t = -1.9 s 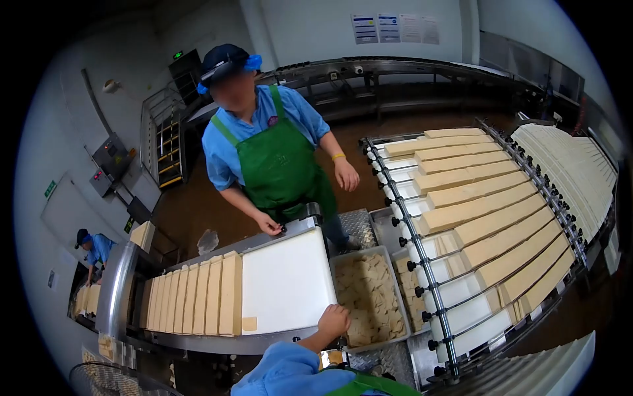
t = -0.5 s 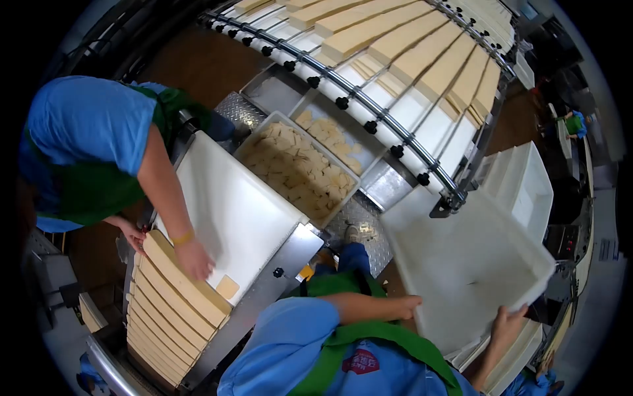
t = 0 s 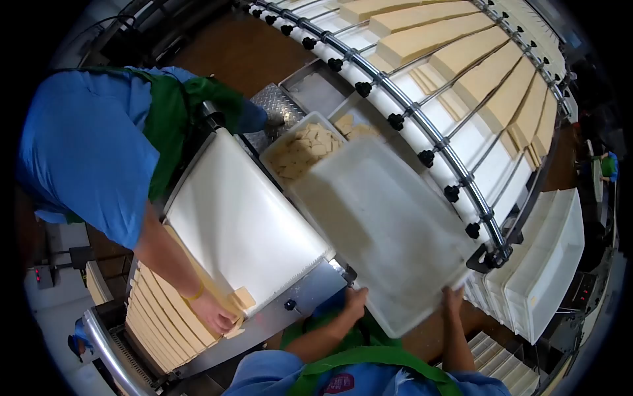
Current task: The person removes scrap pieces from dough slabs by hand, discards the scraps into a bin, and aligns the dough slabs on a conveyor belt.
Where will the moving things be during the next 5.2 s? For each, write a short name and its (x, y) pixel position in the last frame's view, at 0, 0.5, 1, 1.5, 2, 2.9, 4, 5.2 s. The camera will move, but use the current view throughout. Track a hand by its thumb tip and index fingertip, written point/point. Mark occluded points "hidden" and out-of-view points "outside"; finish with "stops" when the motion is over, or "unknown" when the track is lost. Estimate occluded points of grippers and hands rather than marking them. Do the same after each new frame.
white plastic bin: (381, 236) (351, 174) (366, 189) (364, 186) (355, 184) (358, 187) (329, 165) (329, 165)
long beige dough slab: (166, 317) hidden hidden hidden hidden hidden hidden (186, 282)
left hand: (366, 288)/(361, 279) (333, 240)/(321, 233) (331, 241)/(315, 231) (329, 241)/(315, 233) (329, 243)/(315, 234) (326, 243)/(314, 233) (341, 280)/(329, 272) (237, 317)/(213, 329)
right hand: (446, 288)/(454, 276) (374, 222)/(384, 221) (373, 221)/(384, 221) (373, 220)/(382, 219) (386, 226)/(377, 231) (370, 222)/(363, 225) (389, 276)/(388, 281) (283, 262)/(276, 265)

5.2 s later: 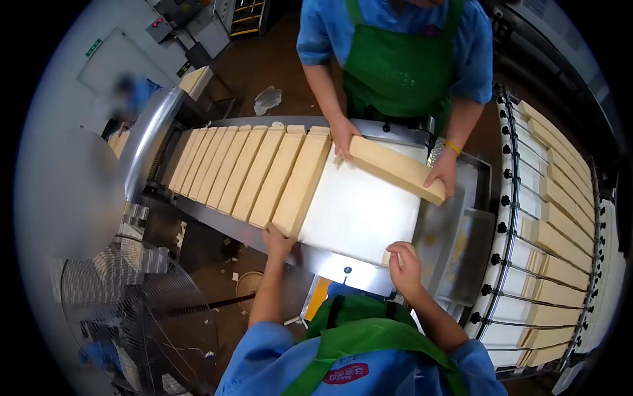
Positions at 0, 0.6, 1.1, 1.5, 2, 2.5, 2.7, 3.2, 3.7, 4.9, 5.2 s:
long beige dough slab: (303, 184) (304, 175) (364, 193) (481, 276) (496, 364) (506, 363) (512, 362) (522, 361) stops
long beige dough slab: (257, 173) (257, 173) (257, 173) (257, 173) (257, 173) (257, 173) (257, 173) (257, 173) (257, 173) (312, 182) (380, 204)
left hand: (294, 237)/(269, 223) (306, 230)/(280, 213) (330, 237)/(315, 215) (422, 275)/(438, 251) (451, 370)/(457, 383) (465, 364)/(472, 370) (475, 365)/(479, 367) (478, 293)/(489, 279) (306, 234)/(299, 224) (295, 229)/(274, 211) (338, 247)/(330, 218)
right hand: (395, 253)/(392, 250) (306, 141)/(319, 126) (370, 169)/(397, 158) (509, 279)/(523, 292) (523, 355)/(519, 360) (530, 357)/(532, 359) (534, 354)/(539, 360) (531, 315)/(541, 313) (404, 266)/(404, 264) (312, 149)/(331, 135) (389, 178)/(420, 172)

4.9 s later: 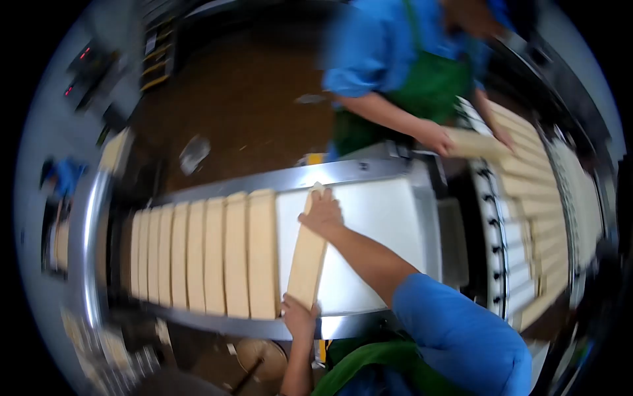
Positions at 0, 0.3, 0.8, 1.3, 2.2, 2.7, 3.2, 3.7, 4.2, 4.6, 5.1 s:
long beige dough slab: (309, 249) (400, 248) (519, 296) (529, 300) (525, 296) (537, 292) stops
long beige dough slab: (236, 255) (236, 255) (236, 255) (236, 255) (236, 255) (236, 255) (236, 255) (280, 261) (280, 256) (287, 257) (420, 254)
left hand: (317, 306)/(284, 296) (370, 306)/(352, 283) (492, 314)/(507, 289) (510, 323)/(521, 304) (502, 313)/(515, 302) (482, 278)/(491, 260) (395, 303)/(393, 298) (289, 310)/(266, 309) (302, 300)/(269, 296) (306, 301)/(272, 295) (385, 297)/(368, 280)
right hand: (303, 216)/(317, 193) (393, 221)/(417, 204) (531, 284)/(534, 289) (539, 282)/(538, 286) (538, 276)/(544, 272) (518, 265)/(521, 258) (456, 286)/(455, 286) (374, 324)/(372, 322) (278, 238)/(279, 213) (276, 217)/(286, 192) (423, 224)/(445, 215)

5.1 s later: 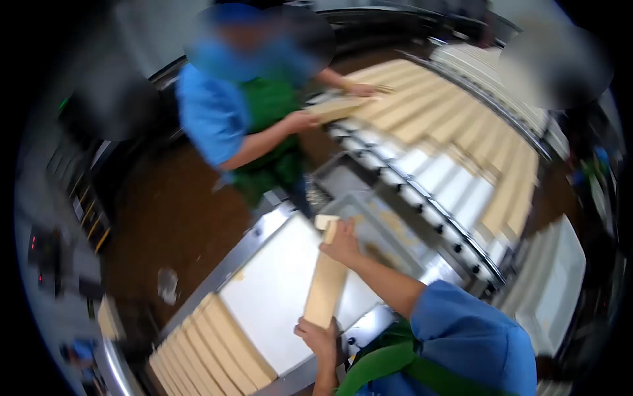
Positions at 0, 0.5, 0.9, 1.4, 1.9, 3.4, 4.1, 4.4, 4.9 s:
long beige dough slab: (327, 275) (467, 217) (476, 201) (471, 202) (487, 183) stops
long beige dough slab: (224, 348) (224, 348) (224, 348) (224, 348) (224, 348) (242, 333) (315, 281) (381, 224) (427, 177)
small square dough scrap: hidden hidden (462, 230) (459, 214) hidden hidden hidden hidden hidden
left hand: (332, 322)/(306, 318) (453, 252)/(445, 225) (468, 238)/(461, 214) (456, 225)/(456, 204) (379, 278)/(373, 275) (273, 359)/(254, 372) (325, 329)/(297, 325) (365, 273)/(341, 253) (419, 204)/(399, 176)
right hand: (322, 246)/(341, 222) (478, 187)/(484, 188) (483, 174)/(485, 178) (478, 179)/(490, 173) (432, 205)/(433, 204) (209, 318)/(206, 297) (303, 253)/(319, 228) (400, 188)/(419, 176) (449, 146)/(453, 153)

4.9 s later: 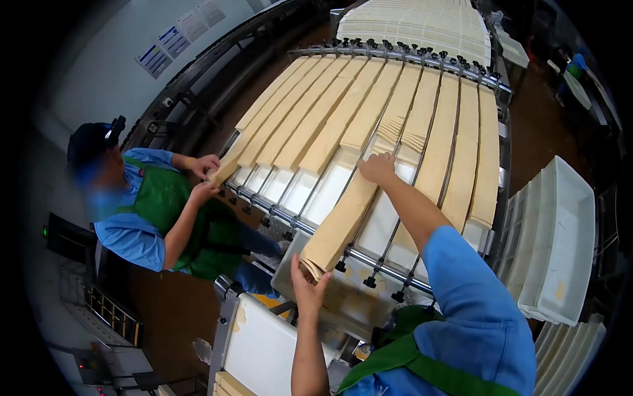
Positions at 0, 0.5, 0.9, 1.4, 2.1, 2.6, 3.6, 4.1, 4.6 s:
long beige dough slab: (342, 220) (356, 199) (360, 194) (359, 187) (367, 174) stops
long beige dough slab: outside outside outside outside outside outside (264, 380) (270, 377) (295, 334)
small square dough scrap: (313, 268) (329, 246) (337, 236) (340, 233) (319, 260) hidden hidden hidden hidden
left hand: (328, 274)/(293, 254) (343, 248)/(313, 230) (350, 238)/(323, 221) (353, 233)/(327, 218) (329, 269)/(310, 259) (296, 365)/(289, 363) outside outside (303, 377)/(278, 374)
right hand: (361, 163)/(373, 162) (369, 147)/(380, 143) (372, 145)/(385, 137) (372, 143)/(397, 130) (362, 159)/(372, 141) (305, 297)/(301, 294) (223, 383)/(213, 370) (230, 372)/(226, 357) (279, 318)/(291, 294)

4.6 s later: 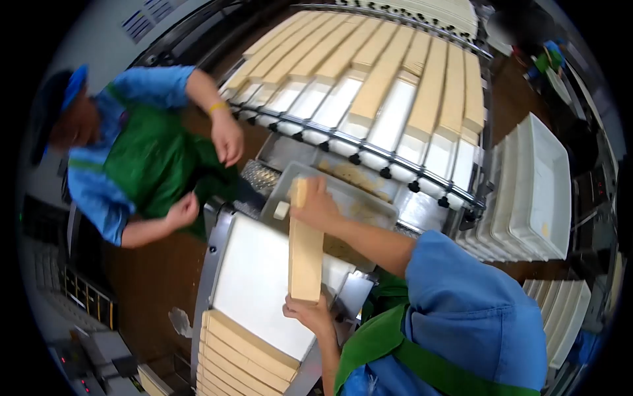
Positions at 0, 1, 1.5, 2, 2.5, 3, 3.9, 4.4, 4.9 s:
long beige dough slab: (307, 241) (400, 102) (405, 89) (407, 81) (407, 81) (407, 81) hidden hidden hidden
long beige dough slab: (237, 369) (237, 369) (237, 369) (237, 369) (237, 369) (237, 369) (237, 369) (248, 336) (267, 273)
small square dough scrap: hidden (382, 142) (389, 132) (389, 123) hidden hidden hidden hidden hidden
left hand: (319, 294)/(288, 294) (390, 147)/(375, 127) (394, 138)/(387, 118) (441, 114)/(429, 98) (527, 173)/(524, 172) (356, 136)/(346, 95) (295, 337)/(276, 350) (300, 349)/(282, 364) (312, 315)/(285, 321)
right hand: (295, 209)/(309, 180) (399, 75)/(406, 78) (405, 69)/(412, 63) (423, 23)/(425, 21) (441, 2)/outside (310, 57)/(300, 64) (249, 271)/(244, 258) (213, 326)/(202, 310) (244, 260)/(241, 230)

